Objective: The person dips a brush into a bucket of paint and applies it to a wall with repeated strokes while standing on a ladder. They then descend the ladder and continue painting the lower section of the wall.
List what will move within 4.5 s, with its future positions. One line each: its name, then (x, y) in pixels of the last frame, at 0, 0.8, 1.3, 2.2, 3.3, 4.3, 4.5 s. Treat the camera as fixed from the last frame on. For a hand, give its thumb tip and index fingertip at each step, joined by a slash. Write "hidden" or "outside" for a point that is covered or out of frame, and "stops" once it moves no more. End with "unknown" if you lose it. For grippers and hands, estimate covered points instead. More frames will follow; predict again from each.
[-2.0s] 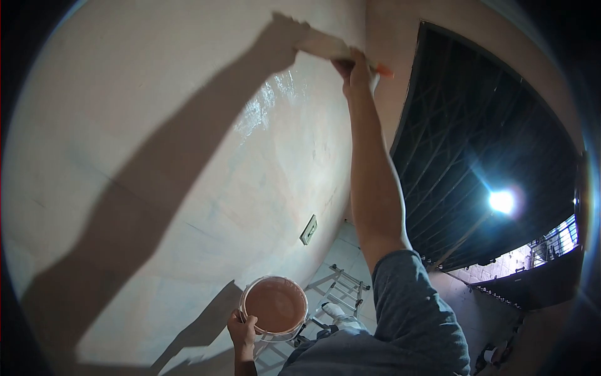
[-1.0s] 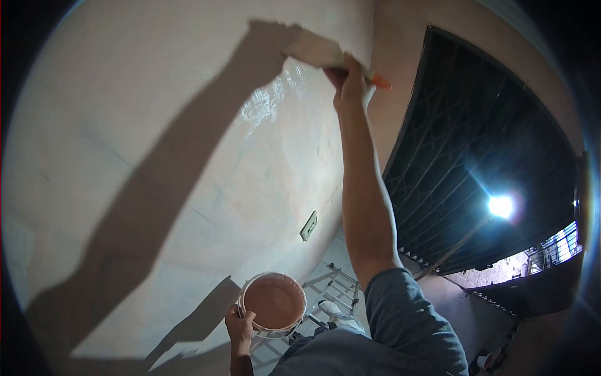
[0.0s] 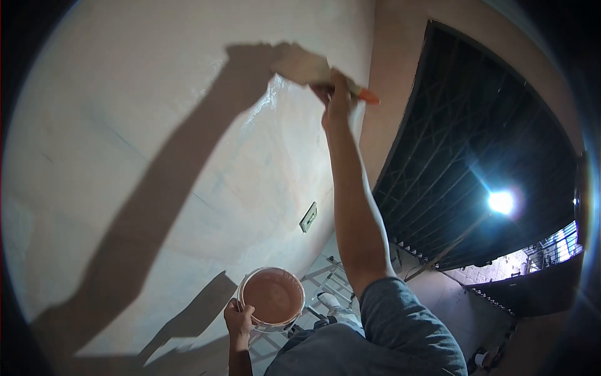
wide paintbrush with orange-tipped handle: (322, 74) (331, 42) (349, 104) (361, 96) (329, 112) (329, 107) (329, 101)
right hand: (335, 72)/(333, 72) (343, 40)/(342, 40) (355, 98)/(357, 101) (367, 92)/(366, 94) (342, 113)/(337, 111) (338, 104)/(341, 103) (340, 100)/(339, 100)

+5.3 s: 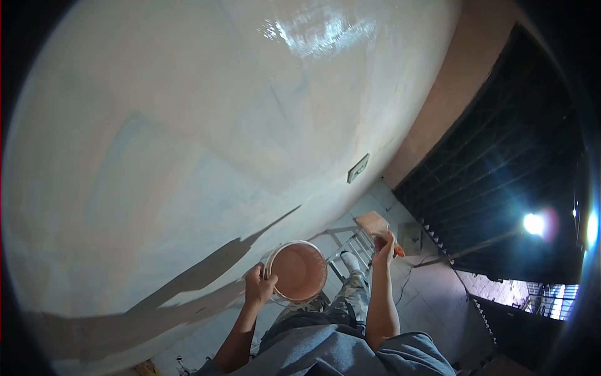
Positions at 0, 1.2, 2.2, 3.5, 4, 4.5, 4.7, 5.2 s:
wide paintbrush with orange-tipped handle: (379, 229) (381, 190) (344, 238) (347, 250) stops
white plastic bucket of pink paint: (296, 272) (293, 282) (292, 262) (299, 258) (296, 259) (289, 253) (284, 255) (289, 254)
left hand: (270, 277)/(264, 280) (268, 285)/(264, 286) (270, 276)/(269, 275) (283, 262)/(281, 254) (280, 263)/(279, 255) (274, 255)/(273, 249) (269, 256)/(267, 250) (274, 254)/(273, 247)
right hand: (391, 233)/(388, 233) (400, 199)/(395, 190) (339, 238)/(341, 238) (341, 256)/(344, 252) stops

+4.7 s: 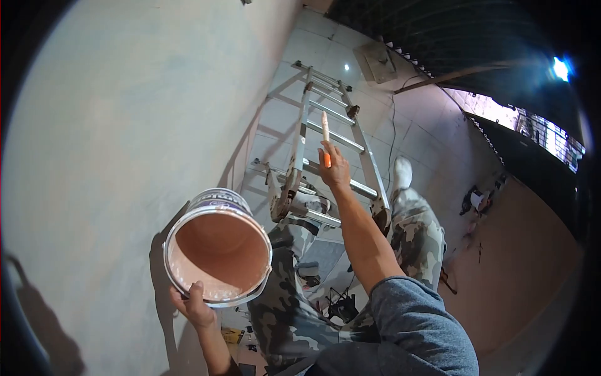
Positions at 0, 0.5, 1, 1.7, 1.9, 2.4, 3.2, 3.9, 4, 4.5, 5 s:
wide paintbrush with orange-tipped handle: (326, 138) (327, 138) (328, 136) (361, 145) (388, 148) (393, 199) outside (227, 363) (227, 357) outside outside
white plastic bucket of pink paint: (218, 252) (224, 247) (232, 250) (242, 323) (240, 330) (235, 356) (236, 367) outside outside (242, 373) outside
left hand: (195, 285)/(184, 273) (198, 282)/(185, 267) (202, 290)/(186, 272) (211, 337)/(209, 336) (210, 342)/(208, 343) (214, 365)/(209, 355) (215, 371)/(214, 363) outside outside/(223, 373) (227, 375)/(223, 367) outside
right hand: (320, 151)/(324, 143) (321, 152)/(324, 143) (323, 152)/(326, 143) (352, 156)/(360, 141) (385, 146)/(383, 143) (461, 215)/(447, 192) outside (214, 368)/(221, 355) (218, 363)/(227, 350) outside outside

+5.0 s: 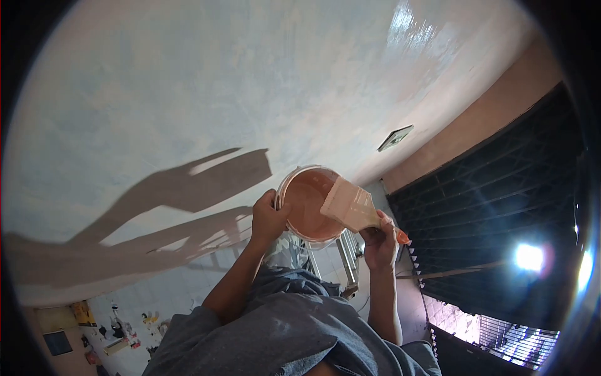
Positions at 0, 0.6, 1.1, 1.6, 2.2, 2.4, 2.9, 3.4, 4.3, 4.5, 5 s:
wide paintbrush with orange-tipped handle: (362, 214) (381, 173) hidden hidden hidden hidden hidden hidden hidden outside (429, 86)
white plastic bucket of pink paint: (312, 205) (317, 206) (321, 213) stops
left hand: (287, 203)/(280, 208) (287, 204)/(280, 212) (290, 207)/(285, 210) (292, 203)/(288, 205) (291, 207)/(287, 208) (293, 216)/(289, 217) (290, 214)/(286, 217) (292, 215)/(285, 222) (289, 210)/(281, 216) (288, 207)/(282, 214) (292, 210)/(284, 216)
right hand: (385, 221)/(378, 213) (409, 197)/(402, 180) unknown

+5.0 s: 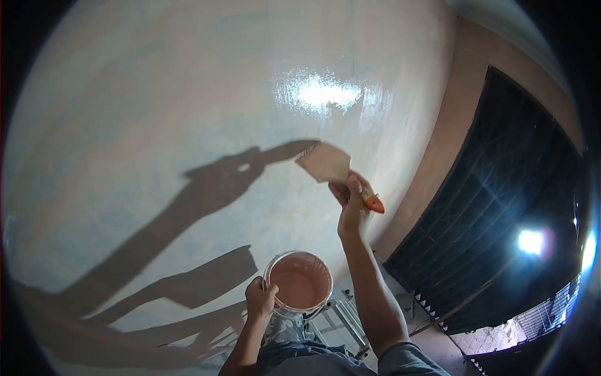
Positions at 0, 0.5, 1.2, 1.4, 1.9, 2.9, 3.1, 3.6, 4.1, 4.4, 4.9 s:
wide paintbrush with orange-tipped handle: (340, 172) (329, 154) (345, 77) (332, 168) (368, 90) hidden hidden hidden hidden hidden (392, 0)
left hand: (275, 286)/(269, 291) (276, 286)/(271, 290) (274, 287)/(270, 291) (274, 286)/(270, 290) (271, 290)/(267, 294) (276, 305)/(273, 303) (275, 301)/(271, 300) (272, 303)/(269, 304) stops
right hand: (354, 172)/(349, 167) (343, 162)/(338, 158) (358, 69)/(347, 65) (347, 176)/(340, 171) (379, 86)/(368, 84) unknown

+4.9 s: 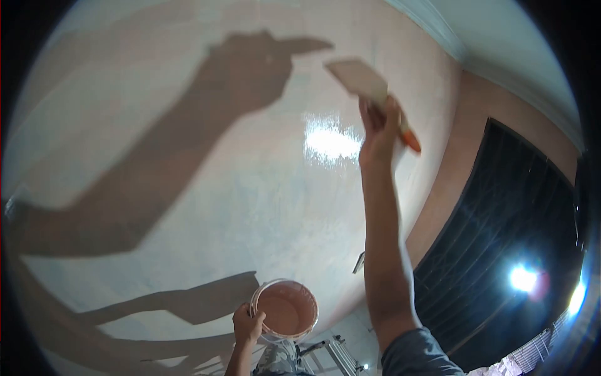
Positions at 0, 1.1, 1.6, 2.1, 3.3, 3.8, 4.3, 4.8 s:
wide paintbrush with orange-tipped handle: (375, 93) (337, 226) (357, 158) (332, 263) (342, 216) (334, 270) (294, 302) (292, 303)
left hand: (261, 314)/(257, 317) (263, 307)/(259, 309) (264, 307)/(261, 308) (262, 306)/(257, 309) (260, 307)/(256, 308) (261, 303)/(256, 305) (267, 308)/(263, 310) (272, 309)/(268, 311)
right hand: (394, 102)/(386, 97) (344, 233)/(343, 229) (368, 168)/(365, 161) (338, 265)/(337, 263) (352, 218)/(347, 214) (344, 274)/(342, 271) (293, 298)/(294, 300) (287, 304)/(291, 306)

